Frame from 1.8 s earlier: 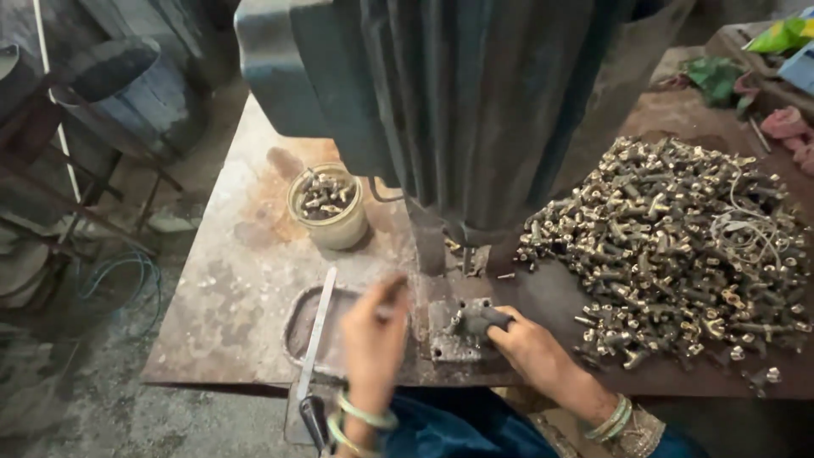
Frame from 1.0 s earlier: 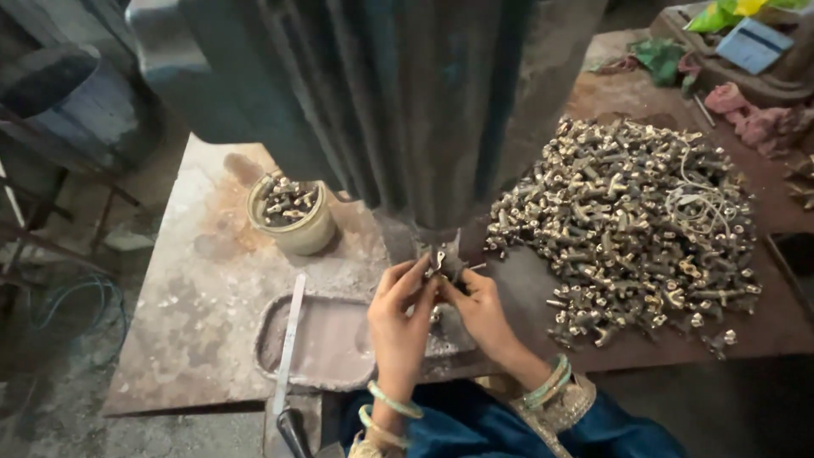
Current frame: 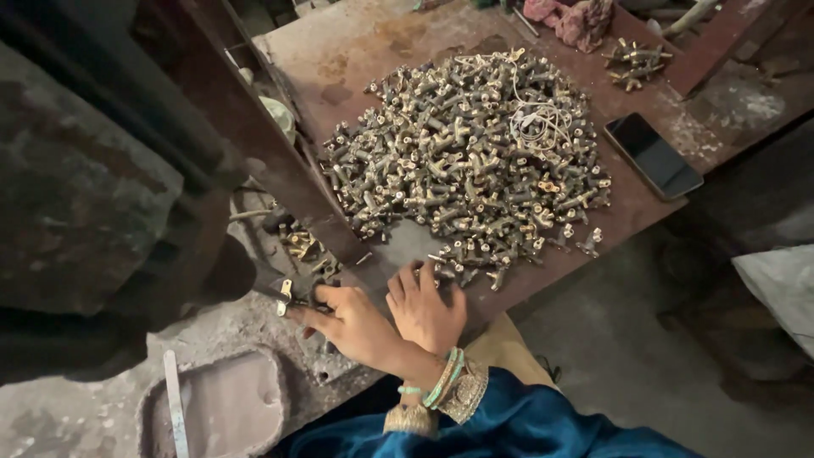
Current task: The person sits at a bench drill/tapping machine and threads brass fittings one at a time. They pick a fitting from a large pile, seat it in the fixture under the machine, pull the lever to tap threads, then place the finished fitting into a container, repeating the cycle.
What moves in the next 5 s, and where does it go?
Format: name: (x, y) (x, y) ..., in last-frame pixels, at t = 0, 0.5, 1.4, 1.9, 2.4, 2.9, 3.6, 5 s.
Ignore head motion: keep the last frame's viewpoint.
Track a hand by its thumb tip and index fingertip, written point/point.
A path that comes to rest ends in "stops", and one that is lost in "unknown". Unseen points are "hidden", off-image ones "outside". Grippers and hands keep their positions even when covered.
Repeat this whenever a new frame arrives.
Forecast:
dark-handled metal holding jig: (304, 294) (302, 294) (301, 289) (289, 307) (297, 303) (300, 302) (298, 302) (302, 296)
small brass fitting: hidden (418, 300) hidden hidden (227, 453) (240, 435) (326, 387) (303, 373)
left hand: (453, 285)/(429, 261) (434, 308)/(425, 288) (346, 354)/(326, 326) (402, 305)/(396, 293) outside/(227, 438) (241, 432)/(235, 423) (333, 389)/(322, 386) (305, 387)/(304, 371)
right hand: (290, 316)/(303, 321) (291, 316)/(326, 320) (293, 315)/(294, 313) (275, 333)/(301, 317) (297, 324)/(288, 324) (301, 327)/(285, 317) (292, 322)/(279, 315) (300, 319)/(287, 316)

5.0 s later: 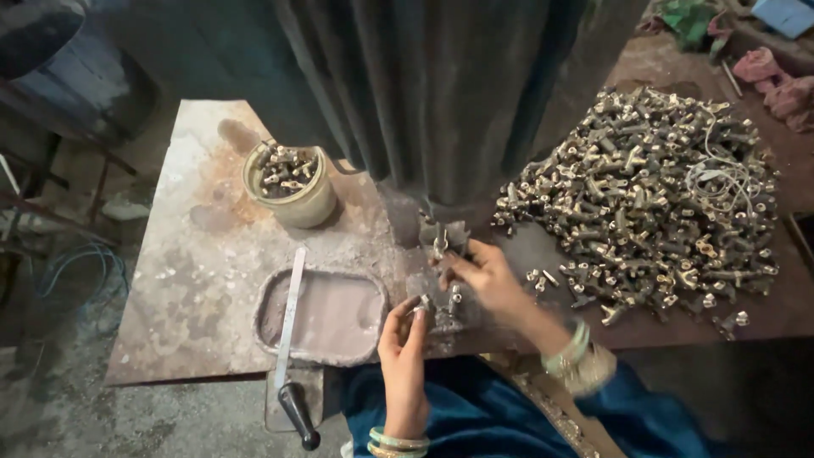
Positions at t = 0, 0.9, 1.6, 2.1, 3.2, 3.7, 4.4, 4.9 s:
dark-handled metal holding jig: (454, 240) (454, 273) (461, 296) (461, 258) (449, 237) (452, 232) (453, 243) (455, 247)
small brass fitting: hidden hidden hidden hidden (506, 342) (476, 301) hidden hidden
left hand: (420, 318)/(420, 305) (417, 290)/(421, 266) (371, 269)/(369, 248) (441, 270)/(431, 245) (497, 333)/(501, 322) (471, 323)/(487, 291) (498, 306)/(500, 283) (361, 349)/(360, 337)
right hand: (446, 258)/(433, 252) (450, 288)/(440, 273) (467, 315)/(460, 305) (453, 272)/(446, 258) (446, 259)/(437, 256) (449, 259)/(439, 252) (448, 265)/(438, 259) (447, 265)/(436, 258)

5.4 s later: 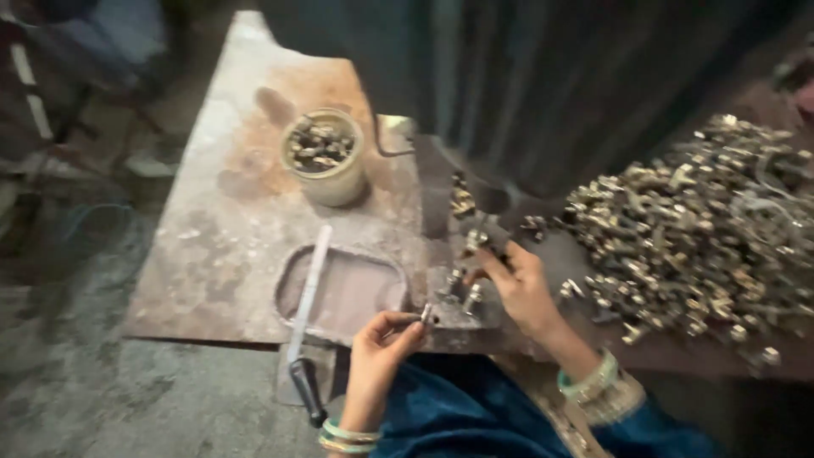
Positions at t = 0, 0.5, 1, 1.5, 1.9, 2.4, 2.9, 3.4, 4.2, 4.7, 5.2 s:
dark-handled metal holding jig: (491, 240) (489, 236) (490, 238) (488, 243) (487, 244) (487, 243) (481, 243) (483, 315) (490, 256) (489, 242) (486, 237)
small brass fitting: (418, 317) (459, 312) (461, 286) (447, 302) (437, 314) (436, 315) hidden hidden hidden hidden hidden
left hand: (417, 327)/(419, 321) (466, 322)/(455, 316) (475, 316)/(456, 294) (464, 304)/(458, 289) (446, 323)/(432, 300) (444, 329)/(430, 303) (463, 268)/(470, 244) (455, 318)/(448, 300) (474, 275)/(465, 247) (453, 294)/(452, 283) (538, 302)/(524, 289)
right hand: (481, 252)/(469, 247) (480, 249)/(466, 239) (477, 255)/(467, 240) (477, 257)/(465, 252) (475, 256)/(463, 251) (475, 254)/(464, 251) (475, 261)/(464, 254) (492, 342)/(495, 328) (479, 271)/(469, 254) (479, 259)/(470, 252) (471, 254)/(468, 232)

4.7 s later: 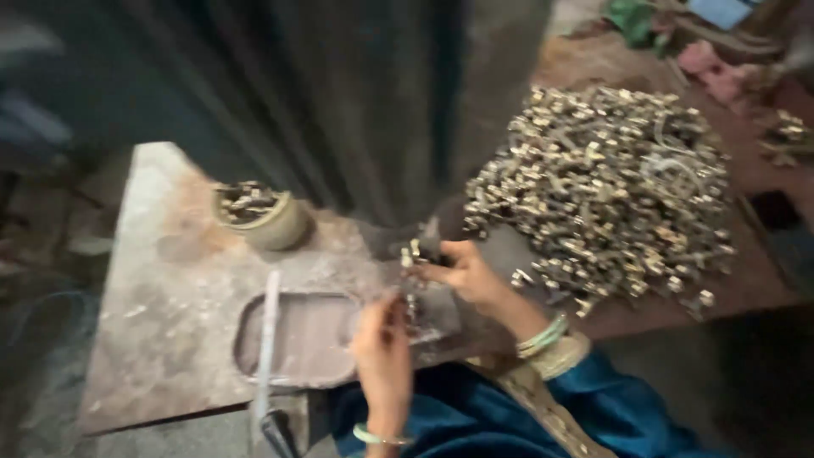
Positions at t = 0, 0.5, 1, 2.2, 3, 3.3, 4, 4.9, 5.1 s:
small brass fitting: hidden (499, 290) hidden hidden (343, 339) (410, 335) (413, 310) (393, 314) (389, 315)
left hand: (402, 309)/(399, 299) (489, 297)/(475, 286) (455, 333)/(462, 304) (422, 360)/(424, 345) (342, 349)/(343, 341) (416, 344)/(410, 335) (437, 333)/(430, 321) (405, 321)/(400, 305) (396, 320)/(394, 310)
right hand: (420, 269)/(411, 264) (409, 267)/(403, 246) (418, 262)/(403, 259) (403, 270)/(400, 278) (413, 270)/(402, 266) (409, 271)/(396, 259) (411, 265)/(396, 257) (411, 270)/(400, 269) (409, 270)/(398, 265)

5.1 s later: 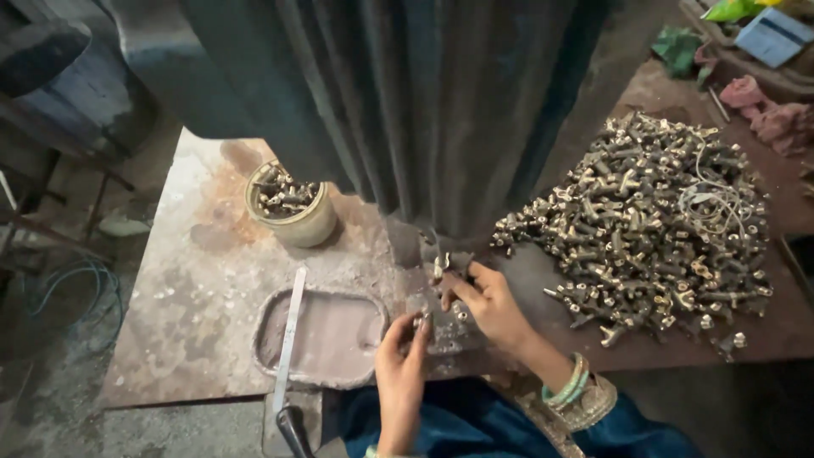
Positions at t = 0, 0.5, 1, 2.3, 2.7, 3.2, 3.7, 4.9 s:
dark-handled metal holding jig: (455, 265) (454, 275) (463, 297) (456, 272) (457, 261) (461, 267) (447, 260) (458, 265)
small brass fitting: hidden hidden hidden hidden hidden (563, 297) (489, 354) hidden
left hand: (425, 328)/(423, 317) (417, 344)/(404, 319) (417, 336)/(425, 309) (444, 291)/(433, 266) (475, 350)/(478, 332) (568, 324)/(569, 311) (492, 363)/(491, 344) (487, 385)/(492, 369)
right hand: (446, 280)/(434, 273) (445, 281)/(434, 279) (461, 308)/(451, 295) (449, 293)/(441, 285) (449, 286)/(439, 279) (447, 282)/(440, 276) (446, 284)/(429, 278) (442, 293)/(430, 289)

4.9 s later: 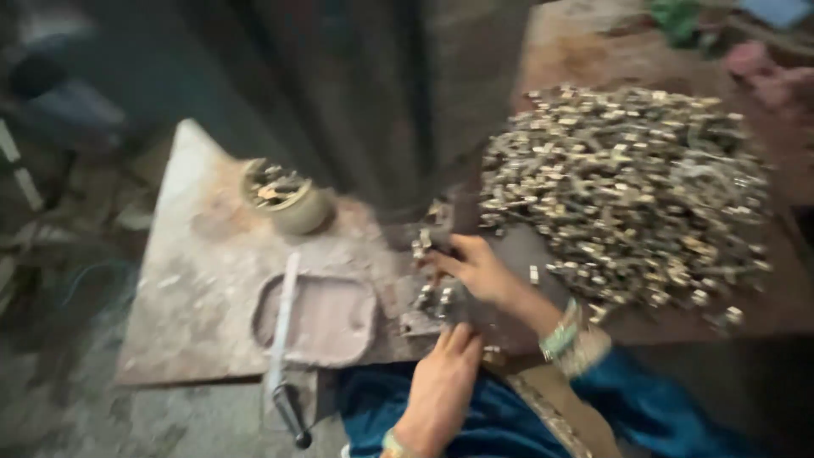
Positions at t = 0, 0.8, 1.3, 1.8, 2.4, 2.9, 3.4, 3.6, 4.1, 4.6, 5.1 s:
dark-handled metal holding jig: (439, 244) (439, 247) (439, 245) (439, 249) (439, 248) (445, 261) (464, 285) (478, 288) (473, 305) (468, 293) (497, 280)
small brass fitting: hidden (348, 329) (425, 331) (412, 309) (397, 311) (408, 259) (424, 288) (421, 296) (436, 315) (427, 317) (429, 324)
left hand: (471, 360)/(476, 345) (347, 333)/(345, 322) (432, 337)/(426, 328) (421, 314)/(408, 300) (398, 330)/(395, 311) (402, 282)/(402, 258) (431, 308)/(422, 288) (441, 323)/(436, 294) (445, 332)/(443, 316) (432, 326)/(428, 312) (435, 331)/(427, 320)
right hand: (424, 272)/(413, 269) (428, 261)/(419, 260) (424, 256)/(421, 257) (426, 260)/(419, 254) (429, 265)/(419, 261) (440, 273)/(432, 271) (457, 303)/(465, 298) (467, 302)/(492, 307) (467, 322)/(477, 317) (456, 312)/(473, 311) (480, 283)/(498, 278)

